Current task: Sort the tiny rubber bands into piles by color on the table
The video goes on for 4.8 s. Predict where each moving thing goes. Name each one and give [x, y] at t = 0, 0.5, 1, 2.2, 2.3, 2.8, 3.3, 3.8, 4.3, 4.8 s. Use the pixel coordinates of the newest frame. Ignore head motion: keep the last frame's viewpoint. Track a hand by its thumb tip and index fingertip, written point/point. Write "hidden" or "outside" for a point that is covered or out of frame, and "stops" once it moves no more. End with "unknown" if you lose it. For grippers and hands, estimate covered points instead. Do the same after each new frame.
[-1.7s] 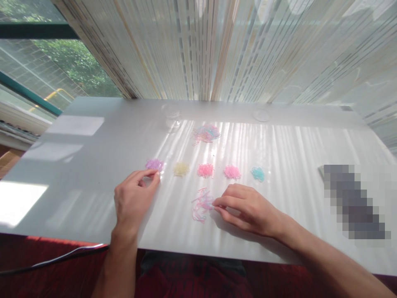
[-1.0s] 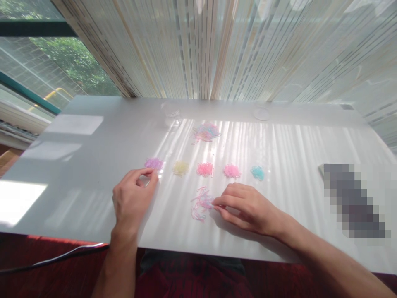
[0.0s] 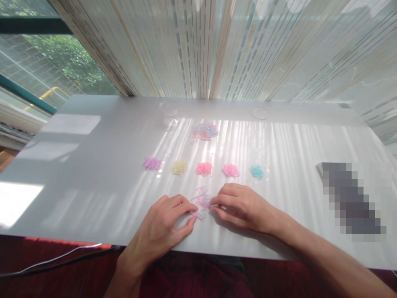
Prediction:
small tangle of mixed-color rubber bands: [201, 202] [202, 203] [204, 200] [205, 197] [206, 195] [207, 200] [208, 199] [205, 198] stops
pink rubber band: hidden hidden hidden hidden hidden hidden [214, 199] [223, 179] [232, 170] [231, 172]
left hand: [191, 214]/[197, 212] [188, 212]/[194, 214] [207, 214]/[208, 212] [204, 214]/[209, 215] [206, 213]/[212, 214] [204, 204]/[207, 204] [203, 201]/[207, 201] [199, 200]/[202, 197] [199, 200]/[202, 200] [198, 200]/[201, 201]
right hand: [215, 209]/[211, 209] [216, 210]/[211, 208] [217, 218]/[211, 215] [216, 213]/[214, 214] [216, 213]/[214, 213] [220, 206]/[217, 207] [221, 200]/[217, 203] [228, 181]/[225, 184] [235, 169]/[235, 174] [236, 172]/[237, 178]

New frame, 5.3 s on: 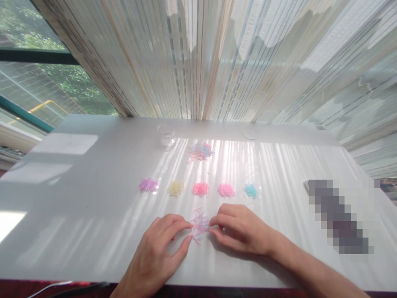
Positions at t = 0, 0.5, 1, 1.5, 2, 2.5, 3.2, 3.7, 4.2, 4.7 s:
coral rubber band: hidden hidden hidden hidden hidden hidden [206, 198] [198, 192] hidden hidden
left hand: [187, 233]/[193, 229] [189, 236]/[196, 238] [191, 234]/[196, 235] [190, 226]/[194, 226] [194, 221]/[196, 221] unknown
right hand: [214, 229]/[212, 229] [203, 250]/[205, 249] [204, 242]/[204, 241] [206, 228]/[203, 222] [218, 209]/[215, 212] [223, 203]/[218, 202] [223, 201]/[218, 205] [223, 202]/[221, 209] [217, 208]/[213, 213] [214, 217]/[208, 220]

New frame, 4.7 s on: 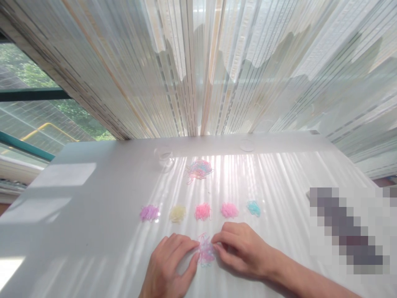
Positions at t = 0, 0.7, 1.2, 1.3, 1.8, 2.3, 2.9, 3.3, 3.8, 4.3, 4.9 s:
left hand: [193, 250]/[198, 249] [195, 249]/[199, 252] [200, 254]/[204, 253] [201, 255]/[206, 256] [198, 253]/[202, 255] [145, 226]/[147, 223] [158, 234]/[160, 232] [196, 257]/[206, 252] [196, 252]/[202, 258] [196, 255]/[202, 258] [200, 263]/[207, 270]
right hand: [219, 244]/[213, 248] [213, 247]/[212, 249] [215, 251]/[213, 253] [217, 253]/[213, 254] [217, 250]/[213, 252] [219, 247]/[214, 252] [219, 249]/[214, 253] [215, 267]/[211, 256] [215, 256]/[213, 258] [218, 253]/[214, 253] [214, 276]/[213, 270]

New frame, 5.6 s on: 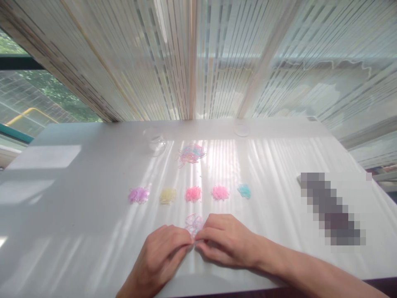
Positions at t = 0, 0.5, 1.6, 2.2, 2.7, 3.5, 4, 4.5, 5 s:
teal rubber band: hidden [199, 237] [253, 183] [251, 187] hidden hidden hidden hidden hidden
left hand: [186, 241]/[192, 246] [185, 239]/[190, 241] [183, 234]/[188, 233] [187, 234]/[187, 233] unknown
right hand: [199, 245]/[195, 243] [202, 239]/[199, 240] [255, 182]/[256, 186] [256, 189]/[255, 192] [256, 178]/[255, 185] [207, 229]/[217, 234] [204, 241]/[216, 242] [214, 237]/[213, 242] [205, 236]/[201, 227]

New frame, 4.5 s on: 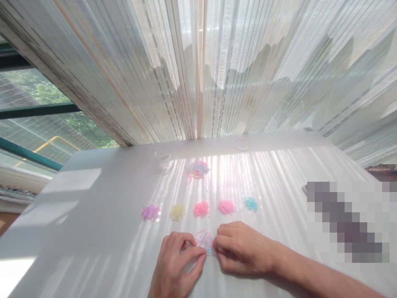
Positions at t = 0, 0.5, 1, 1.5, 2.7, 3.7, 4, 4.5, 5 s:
left hand: [198, 249]/[204, 251] [191, 245]/[196, 247] [192, 245]/[198, 246] [197, 248]/[200, 244] [193, 250]/[196, 246] [198, 247]/[205, 248] [200, 248]/[207, 249] [200, 248]/[205, 249] [203, 248]/[207, 248]
right hand: [224, 254]/[224, 259] [215, 253]/[211, 243] [215, 241]/[213, 242] [213, 243]/[210, 242] [219, 234]/[214, 237] [214, 249]/[213, 240] [216, 247]/[213, 247] [217, 243]/[214, 245] [217, 243]/[214, 246]

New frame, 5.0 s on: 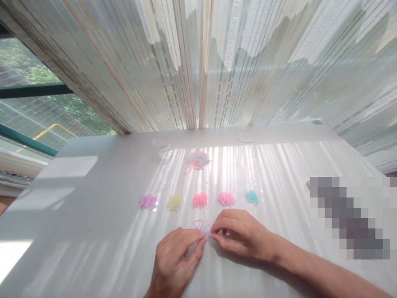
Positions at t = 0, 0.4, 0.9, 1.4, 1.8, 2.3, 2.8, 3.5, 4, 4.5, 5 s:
pink rubber band: hidden hidden hidden hidden [211, 230] [229, 200] [231, 202] hidden hidden hidden hidden
left hand: [200, 239]/[204, 239] [199, 236]/[204, 237] [197, 236]/[203, 235] [197, 236]/[202, 238] [197, 235]/[202, 236] [195, 236]/[199, 235] [196, 235]/[199, 235] [188, 234]/[194, 230] [198, 233]/[205, 232] [198, 235]/[204, 235] [198, 236]/[204, 236]
right hand: [215, 235]/[212, 238] [217, 234]/[214, 235] [218, 234]/[215, 235] [217, 234]/[215, 235] [218, 230]/[215, 233] [235, 202]/[232, 205] [235, 201]/[237, 207] [223, 229]/[223, 231] [215, 235]/[213, 235] stops

